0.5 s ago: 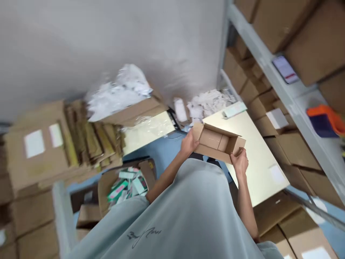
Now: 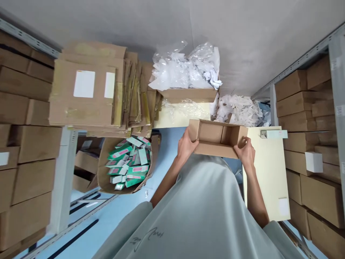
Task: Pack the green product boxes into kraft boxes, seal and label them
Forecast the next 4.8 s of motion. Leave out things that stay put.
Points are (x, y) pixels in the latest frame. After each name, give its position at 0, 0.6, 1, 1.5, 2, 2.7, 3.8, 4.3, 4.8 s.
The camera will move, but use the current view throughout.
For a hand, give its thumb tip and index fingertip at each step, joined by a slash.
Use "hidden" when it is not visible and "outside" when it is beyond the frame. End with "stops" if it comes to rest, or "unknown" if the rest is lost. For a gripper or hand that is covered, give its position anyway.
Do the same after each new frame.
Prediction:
small kraft box: (217, 137) (219, 137) (217, 131) (208, 120) (190, 113) (182, 102) stops
clear plastic cushioning film: (182, 112) (183, 112) (171, 112) (151, 104) (98, 81) (183, 102) (189, 113) (190, 113) (187, 112)
left hand: (196, 140)/(188, 126) (173, 116)/(171, 108) (159, 115)/(160, 113) (142, 111)/(143, 107) (95, 100)/(84, 89) (142, 89)/(140, 91) (180, 111)/(181, 108) (186, 120)/(189, 115) (160, 113)/(156, 106)
right hand: (236, 145)/(243, 138) (236, 147)/(246, 144) (236, 142)/(244, 137) (225, 128)/(231, 124) (208, 119)/(213, 115) (208, 98)/(214, 81) (195, 112)/(195, 112) (191, 119)/(193, 116) (213, 115)/(216, 114)

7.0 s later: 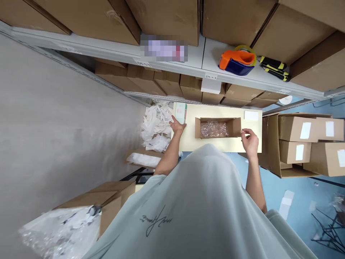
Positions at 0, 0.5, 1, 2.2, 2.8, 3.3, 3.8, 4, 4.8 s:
small kraft box: (218, 128) (218, 128) (218, 128) (218, 128) (218, 128) (217, 130) (165, 187) (140, 219) (126, 247)
green product box: (181, 113) (182, 114) (199, 110) (216, 128) (218, 127) (216, 130) (160, 189) (136, 222) (123, 250)
clear plastic cushioning film: (214, 129) (214, 129) (214, 129) (214, 129) (214, 129) (216, 138) (162, 204) (140, 242) outside
left hand: (188, 125)/(172, 116) (186, 127)/(176, 121) (189, 128)/(184, 111) (206, 131)/(208, 127) (201, 131)/(197, 122) (196, 136)/(197, 136) (144, 217)/(148, 215) outside/(131, 254) outside
right hand: (241, 130)/(241, 131) (241, 135)/(240, 136) (237, 129)/(238, 119) (225, 130)/(223, 125) (243, 129)/(244, 127) (240, 133)/(238, 134) (184, 173)/(188, 170) (154, 201)/(159, 194) outside

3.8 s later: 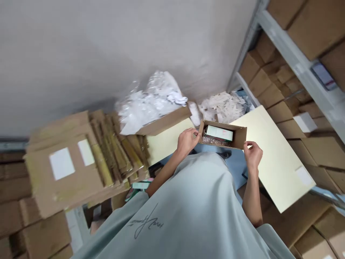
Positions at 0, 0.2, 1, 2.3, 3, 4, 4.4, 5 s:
small kraft box: (222, 135) (190, 133) (161, 137) (161, 137) (161, 137) (162, 139) (208, 142) (284, 157)
green product box: (219, 133) (187, 132) (159, 135) (159, 135) (159, 135) (162, 137) (207, 140) (280, 154)
clear plastic cushioning film: (215, 141) (181, 143) (146, 147) hidden hidden hidden hidden hidden
clear plastic cushioning film: hidden hidden (127, 112) (146, 133) (162, 137) (163, 141) (205, 145) (275, 156)
left hand: (198, 134)/(199, 136) (164, 141)/(166, 142) (123, 134)/(119, 128) (132, 142)/(134, 142) (152, 142)/(157, 139) (144, 153)/(147, 156) (186, 142)/(186, 144) (263, 142)/(261, 142)
right hand: (246, 142)/(244, 144) (212, 134)/(213, 135) (141, 115)/(147, 102) (163, 124)/(172, 126) (172, 132)/(170, 132) (187, 133)/(190, 135) (230, 151)/(230, 153) (292, 174)/(286, 174)

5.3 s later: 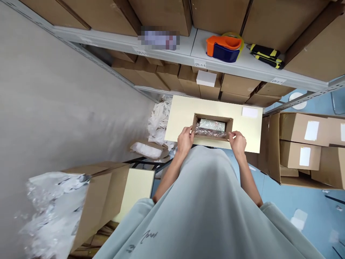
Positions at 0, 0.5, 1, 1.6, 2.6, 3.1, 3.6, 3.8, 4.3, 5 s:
small kraft box: (212, 127) (211, 125) (211, 125) (207, 118) (202, 113) (195, 108) stops
orange and blue tape dispenser: (224, 47) (224, 47) (224, 47) (224, 47) (224, 47) (220, 47) (207, 75) (201, 82) (195, 95) (196, 98)
left hand: (193, 132)/(194, 127) (202, 136)/(201, 130) (201, 125)/(199, 117) (197, 118)/(197, 117) (198, 102)/(200, 100) (207, 63)/(212, 63) (206, 92)/(204, 87) (200, 97)/(199, 95) (190, 107)/(190, 103) (169, 97)/(174, 97)
right hand: (230, 133)/(230, 135) (227, 112)/(230, 110) (224, 128)/(225, 126) (223, 123)/(223, 120) (221, 99)/(222, 96) (222, 59)/(225, 46) (203, 82)/(208, 80) (194, 93)/(201, 89) (188, 105)/(197, 104) (204, 113)/(204, 112)

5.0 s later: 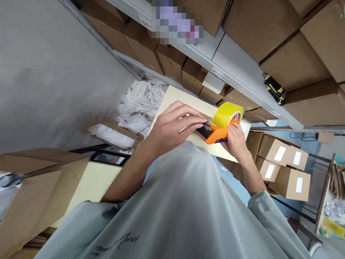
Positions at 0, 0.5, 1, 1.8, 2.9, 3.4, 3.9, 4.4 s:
orange and blue tape dispenser: (222, 126) (225, 129) (227, 130) (216, 131) (207, 124) (208, 126) (244, 143) (235, 142)
left hand: (203, 125)/(206, 124) (209, 132)/(208, 130) (209, 133)/(208, 135) (192, 119)/(189, 120) (192, 121)/(189, 119) (193, 121)/(192, 121) (196, 124)/(193, 122) (196, 124)/(193, 122)
right hand: (217, 134)/(217, 133) (222, 136)/(219, 137) (221, 138)/(221, 138) (216, 140)/(219, 140) (206, 130)/(213, 133) (205, 132)/(213, 135) (245, 148)/(247, 154) (231, 147)/(236, 147)

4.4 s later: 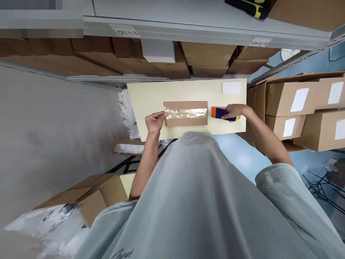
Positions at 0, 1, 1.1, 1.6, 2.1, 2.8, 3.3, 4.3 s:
small kraft box: (185, 114) (185, 114) (185, 114) (185, 114) (180, 112) (175, 115) (170, 111) (160, 125)
orange and blue tape dispenser: (224, 113) (200, 63) (181, 22) outside outside outside outside outside
left hand: (168, 113)/(166, 112) (172, 87)/(177, 70) (167, 64)/(170, 31) (163, 79)/(158, 55) (166, 111)/(162, 108) (159, 116)/(159, 111) (153, 121)/(156, 116) (173, 112)/(169, 100)
right hand: (219, 123)/(227, 119) (198, 79)/(204, 67) (180, 49)/(185, 32) outside (187, 113)/(202, 105) (196, 116)/(201, 116) (190, 125)/(193, 127) outside

